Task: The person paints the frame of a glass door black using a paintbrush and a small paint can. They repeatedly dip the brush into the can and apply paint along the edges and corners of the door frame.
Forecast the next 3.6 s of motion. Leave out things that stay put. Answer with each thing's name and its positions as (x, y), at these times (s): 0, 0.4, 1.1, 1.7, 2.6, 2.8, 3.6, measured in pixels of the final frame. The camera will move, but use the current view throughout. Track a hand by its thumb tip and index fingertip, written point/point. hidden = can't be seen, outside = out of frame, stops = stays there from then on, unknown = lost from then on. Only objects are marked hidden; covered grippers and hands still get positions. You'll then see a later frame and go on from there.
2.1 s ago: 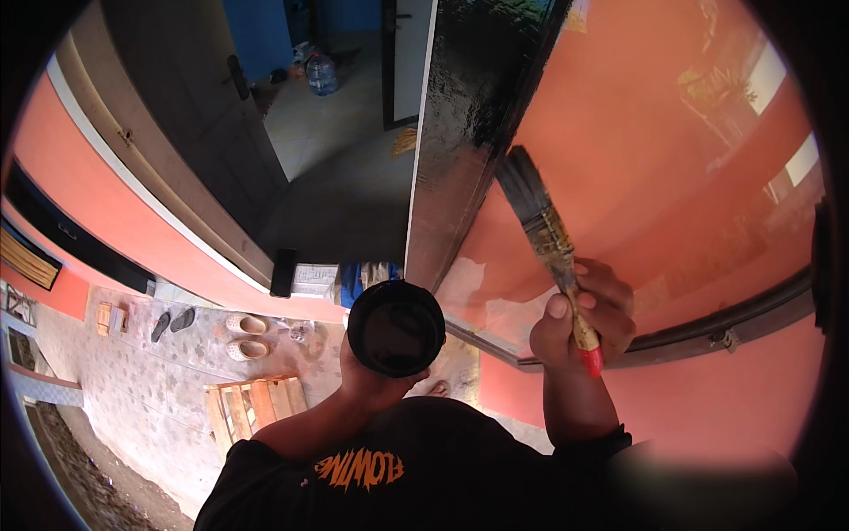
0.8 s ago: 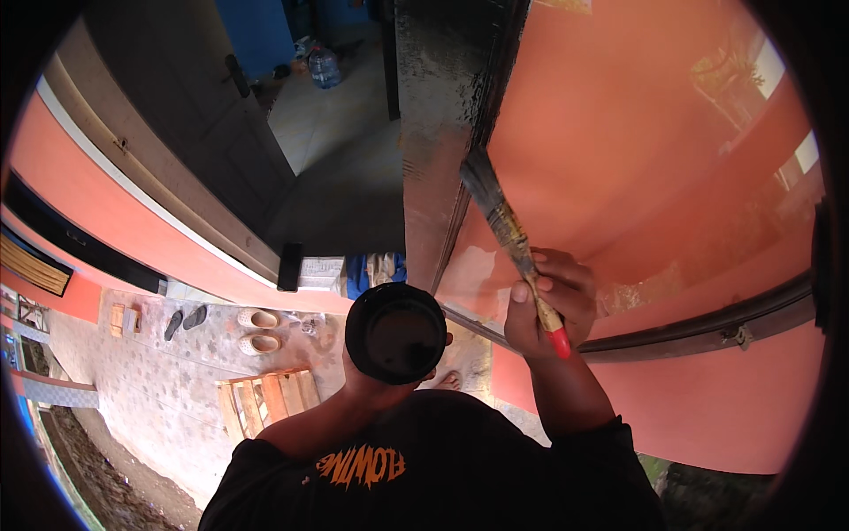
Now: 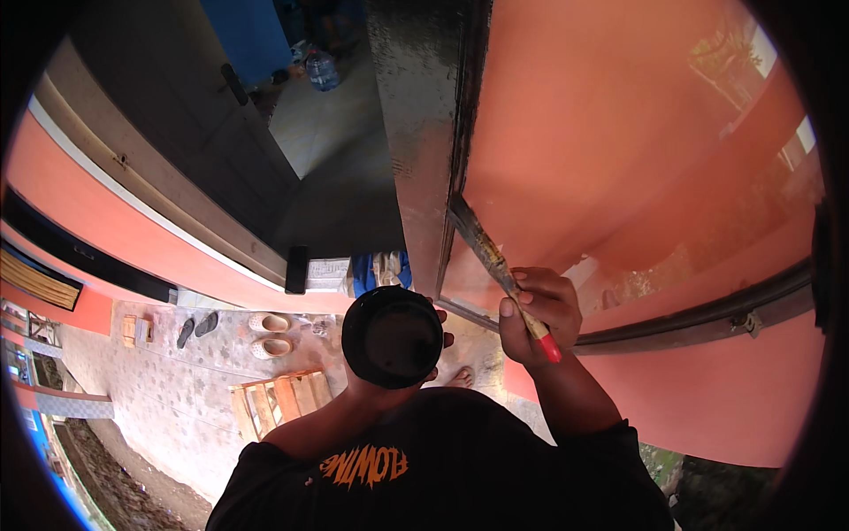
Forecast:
paintbrush with red-tipped handle: (501, 272) (488, 275) (481, 284) (469, 293) (472, 315) (471, 317) (465, 280)
small black paint can: (393, 337) (388, 341) (375, 343) (338, 336) (331, 315) (323, 310) (308, 323)
left hand: (357, 318)/(422, 303) (362, 317)/(421, 306) (370, 320)/(418, 302) (340, 313)/(388, 297) (334, 291)/(388, 282) (323, 285)/(381, 277) (309, 296)/(365, 291)
right hand: (501, 298)/(523, 295) (487, 299)/(506, 297) (481, 305)/(499, 305) (467, 319)/(487, 315) (468, 342)/(499, 337) (465, 339)/(492, 336) (463, 300)/(479, 303)

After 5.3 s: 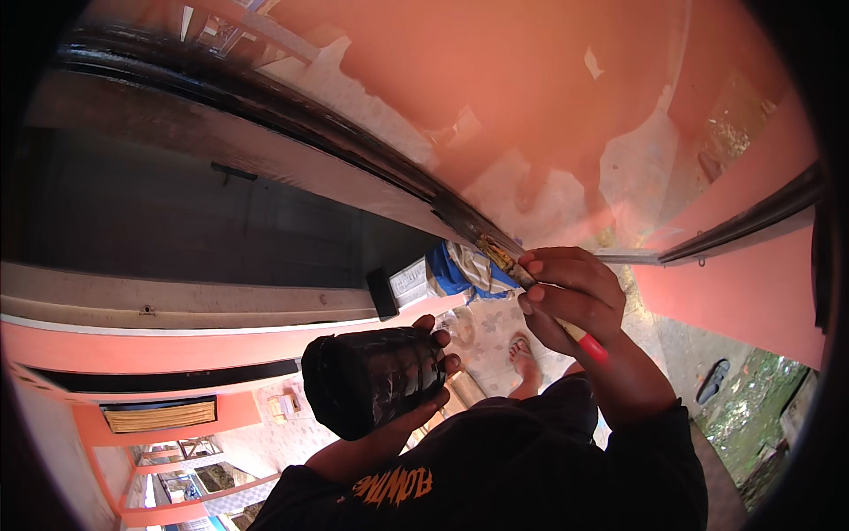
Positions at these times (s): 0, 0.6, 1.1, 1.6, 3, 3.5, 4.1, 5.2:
paintbrush with red-tipped handle: (515, 272) (519, 271) (525, 278) (525, 280) (483, 234) (506, 307) (443, 332) (282, 215)
small black paint can: (373, 380) (375, 373) (376, 370) (379, 367) (377, 378) (369, 377) (316, 372) (291, 376)
left hand: (363, 351)/(426, 318) (371, 347)/(433, 312) (369, 344)/(433, 309) (376, 339)/(436, 305) (368, 355)/(424, 326) (358, 358)/(417, 327) (303, 355)/(361, 325) (280, 364)/(324, 329)
right hand: (520, 295)/(533, 291) (522, 292)/(535, 288) (529, 296)/(542, 296) (529, 299)/(537, 295) (497, 261)/(503, 275) (498, 334)/(504, 343) (410, 433)/(423, 357) (262, 285)/(262, 231)

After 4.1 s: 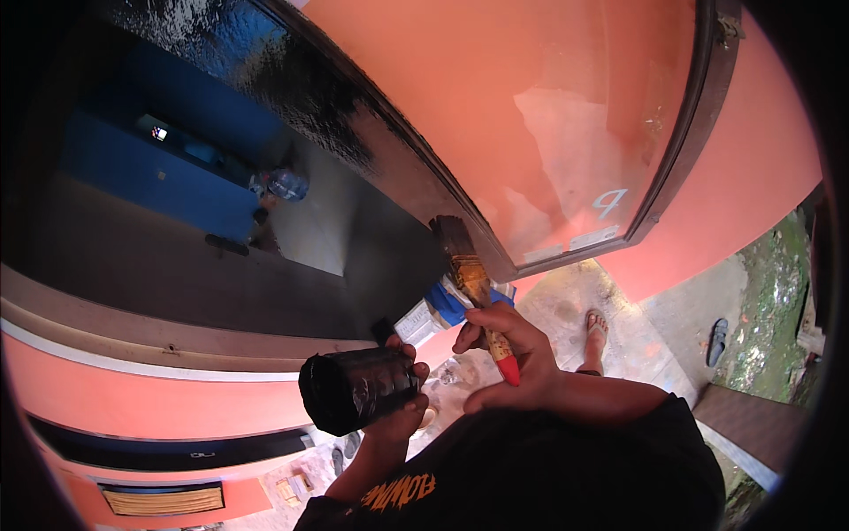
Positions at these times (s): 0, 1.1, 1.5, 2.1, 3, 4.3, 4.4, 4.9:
paintbrush with red-tipped handle: (478, 292) (354, 210) (316, 177) (261, 126) (279, 141) (351, 181) (349, 190) (359, 224)
small black paint can: (358, 389) (330, 404) (337, 404) (358, 404) (360, 401) stops
left hand: (344, 376)/(395, 337) (318, 394)/(358, 354) (323, 394)/(364, 356) (340, 395)/(382, 363) (341, 393)/(382, 363) (345, 392)/(389, 363) stops
right hand: (469, 397)/(468, 314) (340, 262)/(331, 230) (292, 231)/(289, 191) (231, 187)/(234, 143) (265, 195)/(260, 160) (346, 236)/(332, 199) (346, 239)/(331, 206) (361, 268)/(344, 234)

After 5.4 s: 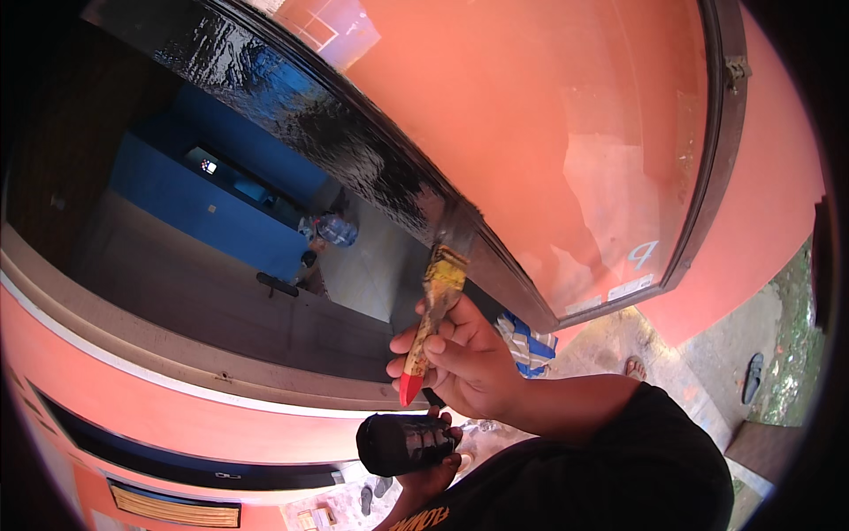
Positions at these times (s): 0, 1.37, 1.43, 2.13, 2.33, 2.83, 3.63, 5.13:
paintbrush with red-tipped handle: (439, 295) (471, 302) (469, 301) (475, 316) (490, 310) (507, 330) (485, 310) (501, 319)
right hand: (436, 335)/(421, 302) (466, 341)/(457, 316) (465, 335)/(457, 310) (477, 344)/(466, 322) (488, 341)/(477, 316) (493, 368)/(501, 345) (460, 337)/(480, 338) (480, 342)/(501, 339)

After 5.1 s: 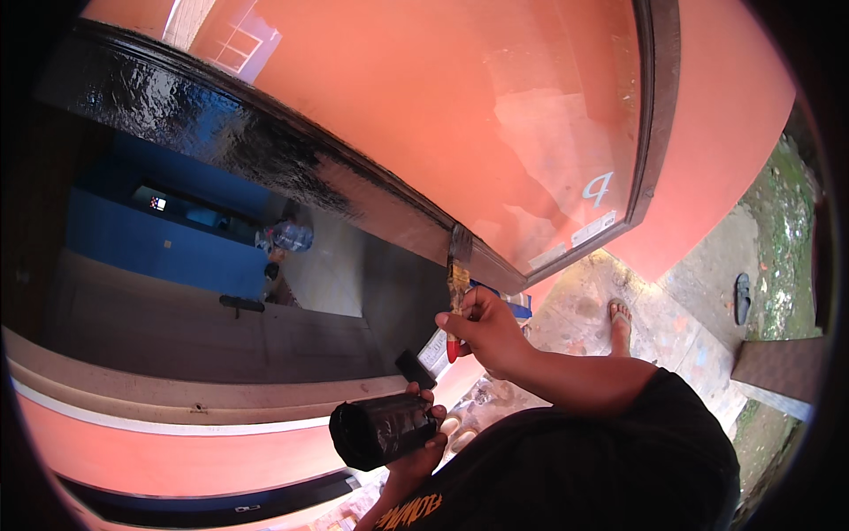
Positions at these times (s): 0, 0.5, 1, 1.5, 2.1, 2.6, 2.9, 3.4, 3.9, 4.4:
paintbrush with red-tipped handle: (458, 288) (462, 293) (517, 325) (561, 294) (492, 51) outside (287, 19) (367, 82) (424, 142) outside
small black paint can: (382, 430) (385, 429) (394, 420) (462, 408) (544, 402) (554, 417) (552, 424) (551, 423) (558, 416) (564, 415)
left hand: (370, 418)/(413, 385) (373, 418)/(415, 385) (378, 408)/(424, 373) (443, 403)/(477, 359) (520, 405)/(541, 355) (528, 425)/(548, 375) (526, 427)/(545, 382) (528, 424)/(543, 379) (528, 421)/(550, 373) (530, 415)/(557, 372)
right hand: (440, 316)/(463, 309) (447, 322)/(467, 317) (533, 356)/(536, 328) (603, 359)/(576, 309) (532, 62)/(519, 20) outside (280, 40)/(257, 21) (348, 90)/(331, 80) (423, 146)/(405, 142) (196, 13)/(180, 2)

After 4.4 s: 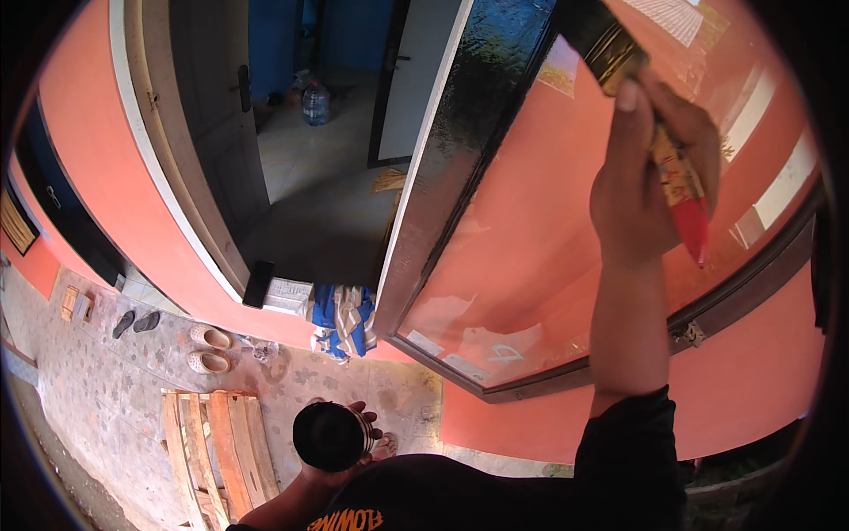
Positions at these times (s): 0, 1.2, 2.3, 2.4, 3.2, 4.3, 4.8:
paintbrush with red-tipped handle: (641, 113) (557, 174) (480, 262) (480, 268) (478, 274) (469, 272) (531, 216)
small black paint can: (330, 435) (336, 440) (341, 457) (341, 457) (342, 455) (350, 462) (352, 463)
left hand: (310, 408)/(359, 406) (308, 408)/(361, 406) (313, 415)/(365, 423) (313, 415)/(364, 422) (312, 417)/(369, 422) (313, 419)/(379, 428) (312, 418)/(376, 427)
right hand: (617, 84)/(629, 73) (539, 163)/(550, 156) (485, 248)/(488, 250) (479, 258)/(483, 259) (474, 263)/(476, 264) (467, 270)/(469, 270) (519, 202)/(525, 194)

